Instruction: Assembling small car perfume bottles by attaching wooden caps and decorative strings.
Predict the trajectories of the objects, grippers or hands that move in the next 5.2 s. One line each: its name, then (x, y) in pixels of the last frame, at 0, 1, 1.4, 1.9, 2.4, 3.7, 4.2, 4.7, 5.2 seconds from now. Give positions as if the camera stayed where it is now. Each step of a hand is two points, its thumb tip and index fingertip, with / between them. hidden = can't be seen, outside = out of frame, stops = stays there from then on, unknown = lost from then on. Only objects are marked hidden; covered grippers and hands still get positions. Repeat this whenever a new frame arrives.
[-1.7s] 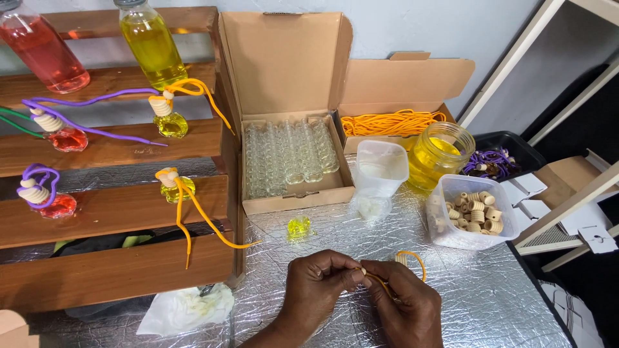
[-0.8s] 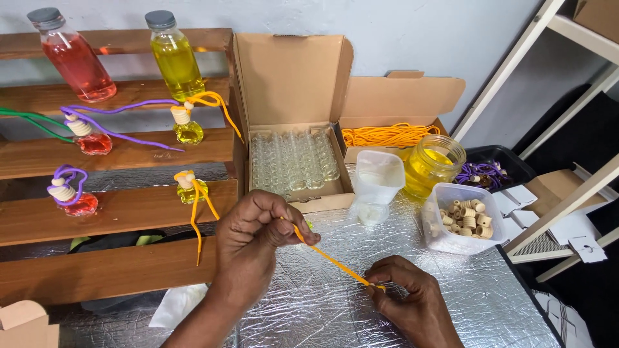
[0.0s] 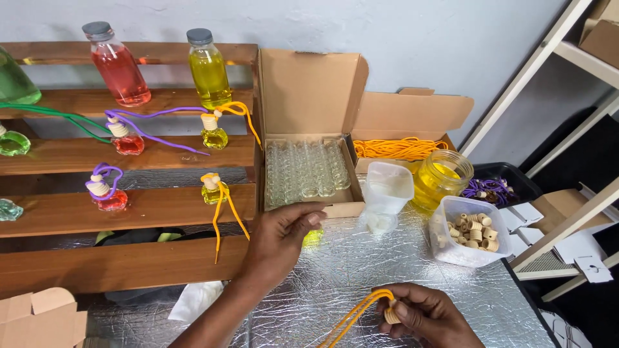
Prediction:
small glass perfume bottle with yellow liquid: (312, 237) (320, 235) (341, 250) (350, 254) (346, 252) (349, 263) (346, 264) (344, 259) (345, 258)
wooden cap with orange cord: (392, 314) (377, 287) (362, 278) (352, 295) (372, 279) (358, 260) (355, 261) (356, 251) (352, 246)
left hand: (317, 217)/(325, 206) (318, 243)/(317, 237) (342, 254)/(342, 247) (346, 260)/(346, 249) (349, 259)/(346, 251) (353, 272)/(358, 254) (351, 267)/(350, 267) (352, 265)/(351, 257) (353, 261)/(359, 254)
right hand: (394, 306)/(376, 292) (379, 299)/(374, 272) (361, 292)/(362, 262) (353, 305)/(353, 283) (373, 284)/(362, 268) (365, 264)/(346, 254) (353, 263)/(369, 267) (365, 260)/(351, 247) (364, 257)/(351, 235)

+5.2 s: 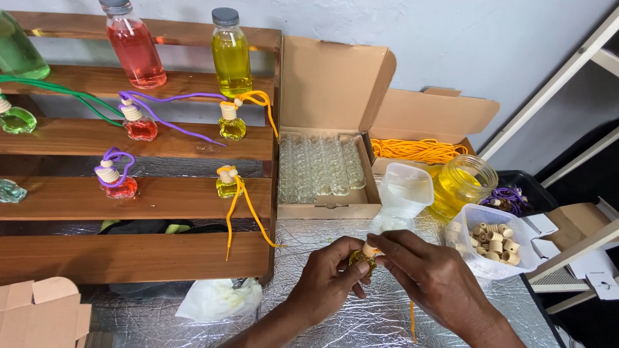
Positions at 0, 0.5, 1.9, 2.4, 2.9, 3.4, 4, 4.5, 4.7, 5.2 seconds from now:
small glass perfume bottle with yellow liquid: (361, 261) (366, 267) (369, 285) (354, 264) (365, 250) (374, 236) (352, 245) (387, 276) (421, 308) (395, 281)
wooden cap with orange cord: (370, 249) (389, 253) hidden hidden hidden hidden hidden (434, 276) (437, 277) (440, 279)
left hand: (369, 265)/(374, 257) (370, 276)/(375, 267) (334, 230)/(346, 244) (340, 229)/(336, 262) (336, 232)/(349, 237) (348, 248)/(355, 231) (365, 256)/(359, 218) (394, 286)/(395, 258) (413, 319)/(422, 298) (404, 285)/(405, 265)
right hand: (382, 262)/(370, 238) (390, 264)/(383, 247) (371, 303)/(380, 272) (360, 273)/(362, 250) (364, 261)/(375, 232) (367, 247)/(385, 219) (376, 272)/(392, 217) (402, 245)/(400, 237) (393, 259)/(396, 246) (390, 288)/(389, 261)

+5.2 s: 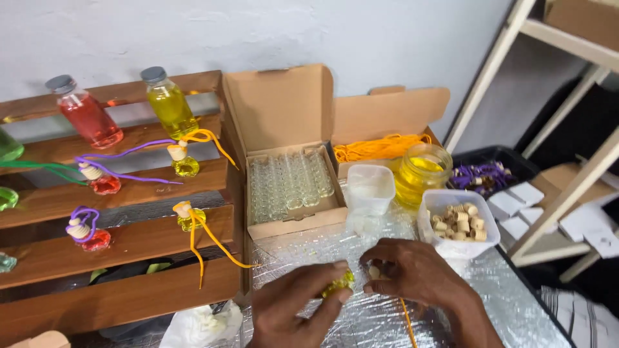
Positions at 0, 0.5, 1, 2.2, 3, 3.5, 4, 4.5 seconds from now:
small glass perfume bottle with yellow liquid: (337, 283) (333, 269) (331, 274) (328, 273) (326, 274) (329, 276) (334, 273) (327, 282)
wooden cap with orange cord: (375, 274) (361, 252) (292, 254) (267, 261) (293, 263) (295, 265) (270, 258) (296, 273)
left hand: (348, 285)/(342, 267) (342, 280)/(334, 242) (340, 283)/(341, 272) (340, 281)/(342, 264) (343, 281)/(342, 273) (342, 284)/(342, 274) (340, 284)/(340, 280) (332, 280)/(341, 270)
right hand: (364, 289)/(362, 263) (366, 263)/(357, 248) (347, 271)/(338, 252) (329, 268)/(322, 244) (344, 271)/(347, 269) (331, 273)/(352, 267) (332, 276)/(320, 260) (329, 272)/(358, 274)

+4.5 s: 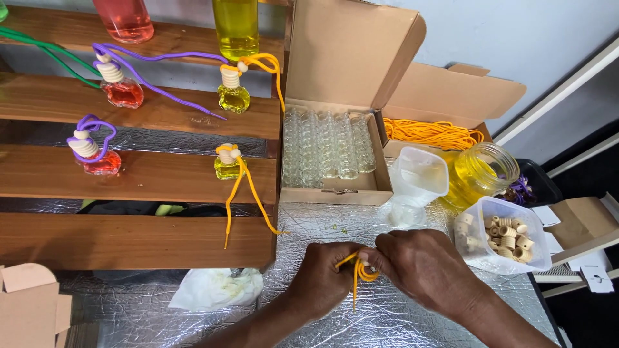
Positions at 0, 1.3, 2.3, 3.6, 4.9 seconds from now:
small glass perfume bottle with yellow liquid: (360, 266) (356, 259) (363, 258) (352, 247) (355, 256)
wooden cap with orange cord: (368, 263) (367, 256) (377, 255) (367, 238) (370, 253)
left hand: (366, 265)/(380, 257) (375, 271)/(379, 258) (372, 270)/(381, 253) (370, 257)/(367, 237) (368, 266)/(372, 260)
right hand: (364, 255)/(391, 263) (402, 263)/(366, 247) (401, 210)/(406, 218) (390, 249)/(380, 238) (370, 258)/(363, 243)

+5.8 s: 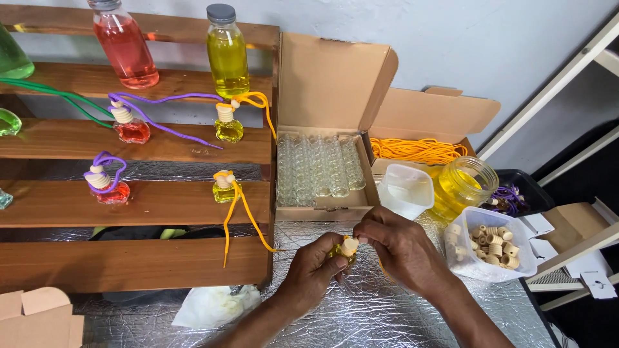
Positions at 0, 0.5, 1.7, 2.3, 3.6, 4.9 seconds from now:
small glass perfume bottle with yellow liquid: (343, 255) (348, 265) (323, 265) (323, 265) (325, 265) (328, 266)
wooden cap with orange cord: (349, 246) (352, 251) (328, 250) (328, 250) (330, 252) (334, 251)
left hand: (348, 256)/(354, 252) (350, 265)/(361, 257) (328, 247)/(339, 248) (329, 243)/(347, 252) (332, 250)/(335, 237) (336, 249)/(338, 238)
right hand: (369, 236)/(357, 238) (375, 232)/(361, 232) (365, 251)/(371, 259) (361, 253)/(366, 270) (338, 267)/(336, 246) (340, 265)/(335, 239)

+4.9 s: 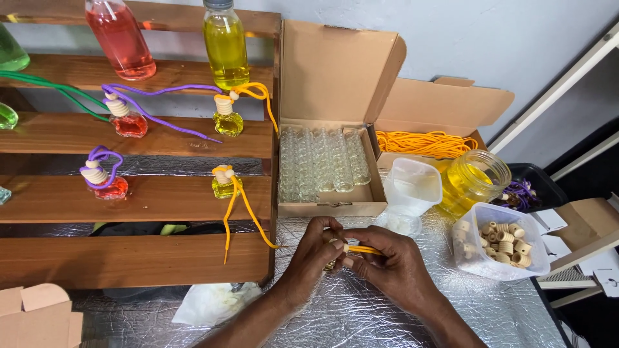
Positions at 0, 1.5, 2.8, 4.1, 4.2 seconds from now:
small glass perfume bottle with yellow liquid: (331, 262) (327, 253) (317, 229) (322, 234) (322, 234)
wooden cap with orange cord: (338, 246) (334, 241) (324, 220) stops
left hand: (340, 244)/(342, 233) (323, 230)/(334, 224) (310, 224)/(315, 209) (359, 284)/(387, 255) (332, 291)/(399, 271)
right hand: (343, 261)/(338, 235) (397, 236)/(394, 237) (348, 202)/(351, 192) (470, 163)/(449, 157) (478, 173)/(462, 134)

